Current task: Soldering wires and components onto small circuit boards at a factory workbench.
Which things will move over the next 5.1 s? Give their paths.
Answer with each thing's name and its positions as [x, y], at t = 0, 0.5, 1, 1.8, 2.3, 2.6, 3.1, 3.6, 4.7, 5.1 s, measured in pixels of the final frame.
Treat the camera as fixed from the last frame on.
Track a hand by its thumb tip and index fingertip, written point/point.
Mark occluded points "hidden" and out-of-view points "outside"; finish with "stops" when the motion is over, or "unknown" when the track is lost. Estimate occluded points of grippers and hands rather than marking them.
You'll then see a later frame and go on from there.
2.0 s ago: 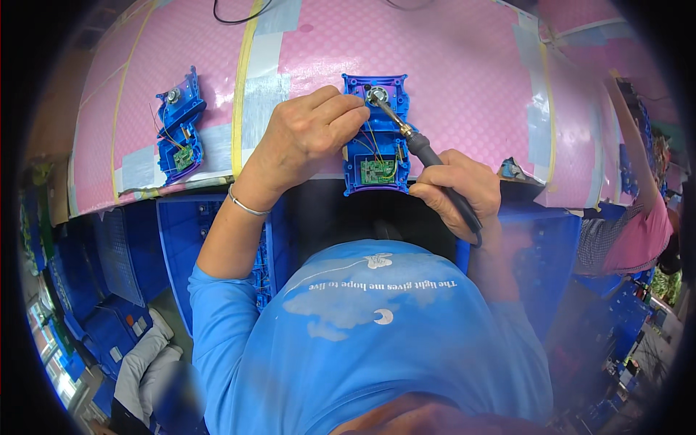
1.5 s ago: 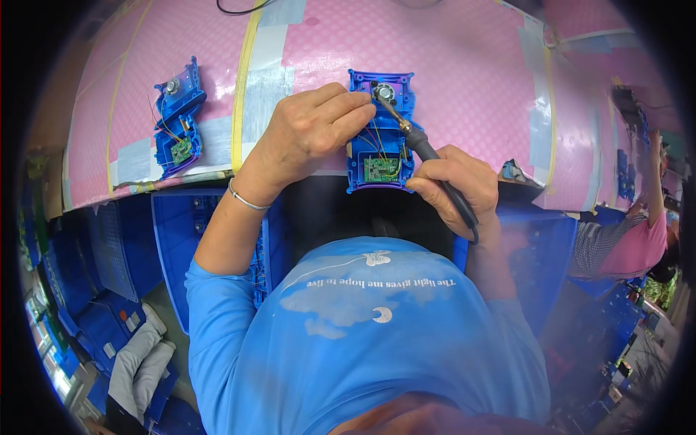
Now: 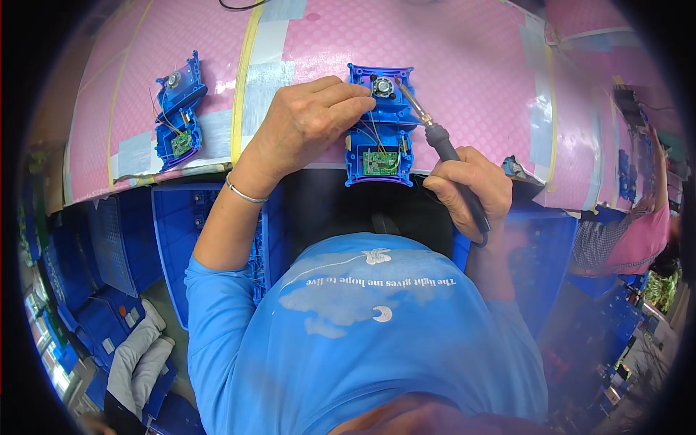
soldering iron: [439, 139] [457, 148] [489, 167] [486, 160] [495, 157] [477, 150] [473, 170] [419, 163] [440, 133] [387, 96]
wired blue toy housing assembly: [380, 125] [382, 123] [287, 96] [237, 87] [195, 136] [178, 251] [251, 200] hidden hidden hidden
wired blue toy housing assembly: [179, 113] [179, 113] [179, 113] [179, 113] [199, 159] [186, 258] [257, 206] hidden hidden hidden
blue housing half with speaker: hidden hidden hidden hidden hidden hidden hidden hidden [553, 290] [541, 276]
left hand: [353, 114]/[366, 103] [335, 146]/[350, 134] [255, 93]/[257, 97] [220, 91]/[218, 81] [182, 149]/[176, 144] [179, 259]/[177, 258] [246, 211]/[246, 211] [230, 194]/[227, 189] [384, 142]/[399, 134] [392, 123]/[362, 135]
right hand: [424, 181]/[439, 172] [440, 187]/[453, 180] [468, 201]/[482, 198] [469, 194]/[480, 192] [481, 190]/[486, 189] [470, 182]/[472, 181] [464, 205]/[471, 201] [418, 203]/[426, 196] [420, 197]/[459, 174] [526, 267]/[535, 246]

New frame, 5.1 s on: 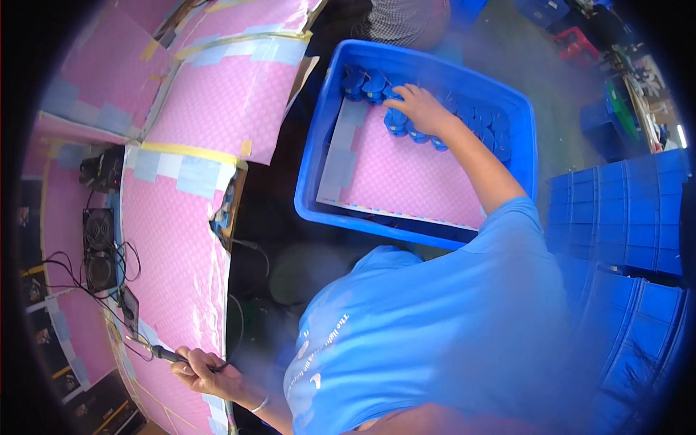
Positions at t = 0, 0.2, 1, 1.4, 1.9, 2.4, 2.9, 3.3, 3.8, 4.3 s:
soldering iron: [170, 356] [168, 355] [182, 373] [183, 369] [187, 367] [187, 370] [193, 372] [188, 372] [192, 364] [195, 361]
blue housing half with circuit board: [396, 122] [396, 122] [395, 130] [395, 132] [386, 148] [389, 156] [388, 135] [299, 173] [190, 334] [191, 323]
blue housing half with speaker: [394, 119] [394, 120] [394, 121] [393, 123] [376, 133] [385, 135] [382, 117] [280, 148] [167, 338] [146, 273]
left hand: [182, 352]/[190, 363] [188, 340]/[189, 359] [193, 360]/[193, 364] [194, 356]/[194, 361] [198, 354]/[197, 359] [200, 359]/[201, 362] [206, 360]/[204, 364] [204, 360]/[202, 361] [211, 335]/[195, 334] [212, 330]/[209, 336]
right hand: [412, 113]/[381, 102] [420, 120]/[387, 112] [422, 135]/[383, 120] [426, 132]/[383, 120] [402, 160]/[372, 118] [398, 153]/[384, 121] [390, 121]/[395, 110] [290, 147]/[282, 127] [199, 326]/[169, 316] [150, 255]/[159, 251]

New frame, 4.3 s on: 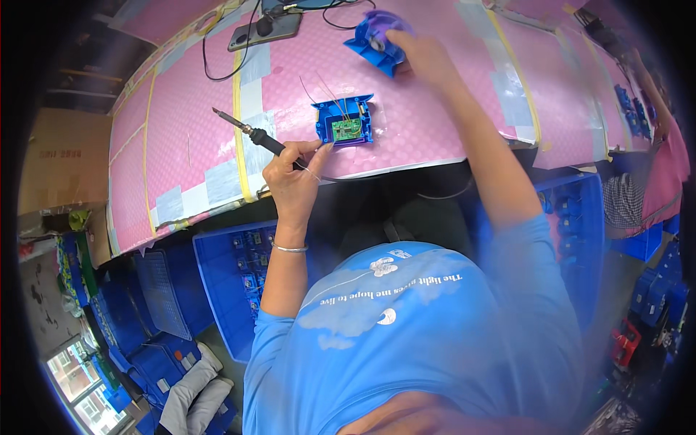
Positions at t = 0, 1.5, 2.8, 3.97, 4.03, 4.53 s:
soldering iron: [265, 140] [239, 149] [316, 146] [321, 155] [304, 160] [336, 144]
blue housing half with speaker: [378, 42] [328, 80] stops
blue housing half with circuit board: hidden [546, 212] [423, 144] [413, 114] stops
blue housing half with speaker: hidden [550, 194] [417, 117] [409, 71] stops
thin solder wire: hidden hidden [385, 176] [376, 198] [362, 201] [379, 215]
left hand: [327, 148]/[315, 147] [283, 140]/[278, 136] [397, 152]/[391, 135] [388, 169]/[380, 154] [373, 170]/[366, 160] [394, 212]/[392, 196]
right hand: [384, 39]/[383, 48] [538, 215]/[552, 195] [439, 155]/[437, 129] [442, 48]/[446, 38] [451, 54]/[458, 34] [376, 180]/[352, 160]

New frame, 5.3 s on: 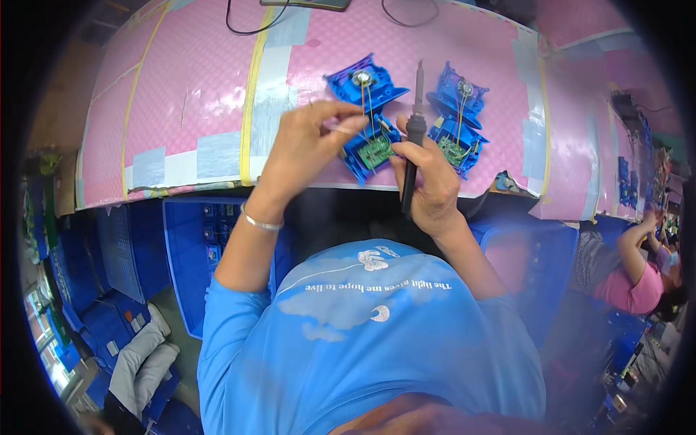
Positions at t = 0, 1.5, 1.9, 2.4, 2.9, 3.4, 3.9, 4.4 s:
soldering iron: [415, 130] [401, 135] [391, 135] [389, 134] [388, 136] [385, 134] [400, 129] [377, 125]
blue housing half with speaker: [365, 84] [345, 94] stops
thin solder wire: [353, 116] [319, 110] [328, 105] [329, 106] [331, 106] [331, 106] [320, 106] [319, 109]
left hand: [359, 119]/[357, 106] [316, 116]/[307, 123] [323, 116]/[314, 121] [325, 119]/[314, 122] [325, 119]/[315, 123] [329, 119]/[319, 121] [319, 117]/[307, 123] [317, 119]/[308, 122]
right hand: [393, 156]/[401, 142] [410, 168]/[414, 139] [404, 165]/[403, 142] [401, 164]/[396, 143] [400, 163]/[394, 146] [395, 161]/[389, 146] [413, 159]/[418, 134] [390, 149]/[391, 127]

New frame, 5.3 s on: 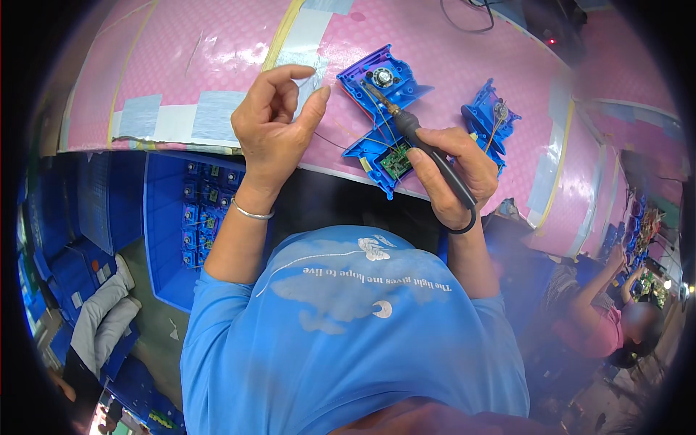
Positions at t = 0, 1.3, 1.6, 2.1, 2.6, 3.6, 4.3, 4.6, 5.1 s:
soldering iron: hidden [406, 126] [415, 126] [421, 128] [428, 130] hidden [434, 135] [440, 135] [520, 150]
thin solder wire: hidden [359, 107] [355, 107] [353, 108] [353, 107] [372, 116] [375, 112] [375, 111] hidden
left hand: [326, 93]/[316, 86] [348, 105]/[355, 97] [346, 107]/[353, 98] [344, 106]/[351, 98] [344, 105]/[354, 95] [362, 115]/[375, 98] [363, 113]/[374, 98] [363, 112]/[375, 98] [330, 148]/[337, 131]

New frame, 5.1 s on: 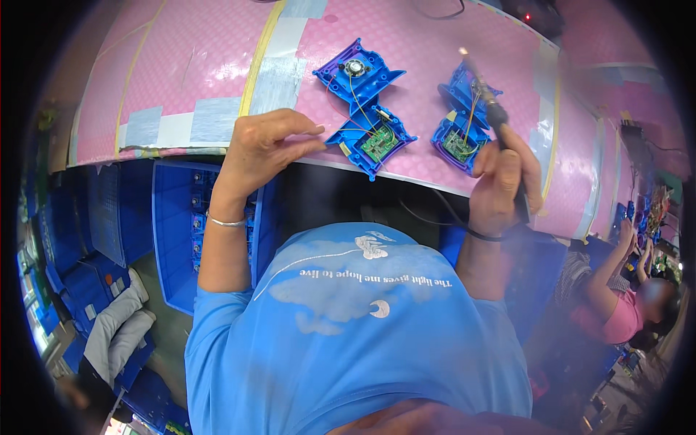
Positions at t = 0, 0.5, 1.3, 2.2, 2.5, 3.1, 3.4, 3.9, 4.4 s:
soldering iron: [497, 117] [534, 150] [507, 145] [456, 141] [428, 145] [418, 142] stops
blue housing half with circuit board: [373, 141] [370, 123] [265, 94] stops
blue housing half with speaker: [357, 73] [357, 64] [255, 46] stops
blue housing half with circuit board: [460, 141] [460, 141] [457, 143] [396, 157] stops
blue housing half with speaker: [468, 89] [468, 89] [468, 92] [380, 92] stops
thin solder wire: hidden hidden [434, 93] [380, 98] [356, 102] [361, 104] stops
left hand: [316, 141]/[320, 125] [327, 105]/[347, 95] [427, 91]/[438, 79] [310, 109]/[322, 79] [343, 110]/[343, 76] [345, 118]/[345, 90] stops
right hand: [504, 156]/[501, 126] [516, 174]/[523, 156] [461, 162]/[497, 145] [441, 176]/[445, 153] [431, 185]/[438, 152] [425, 175]/[430, 147] [424, 177]/[421, 155] stops

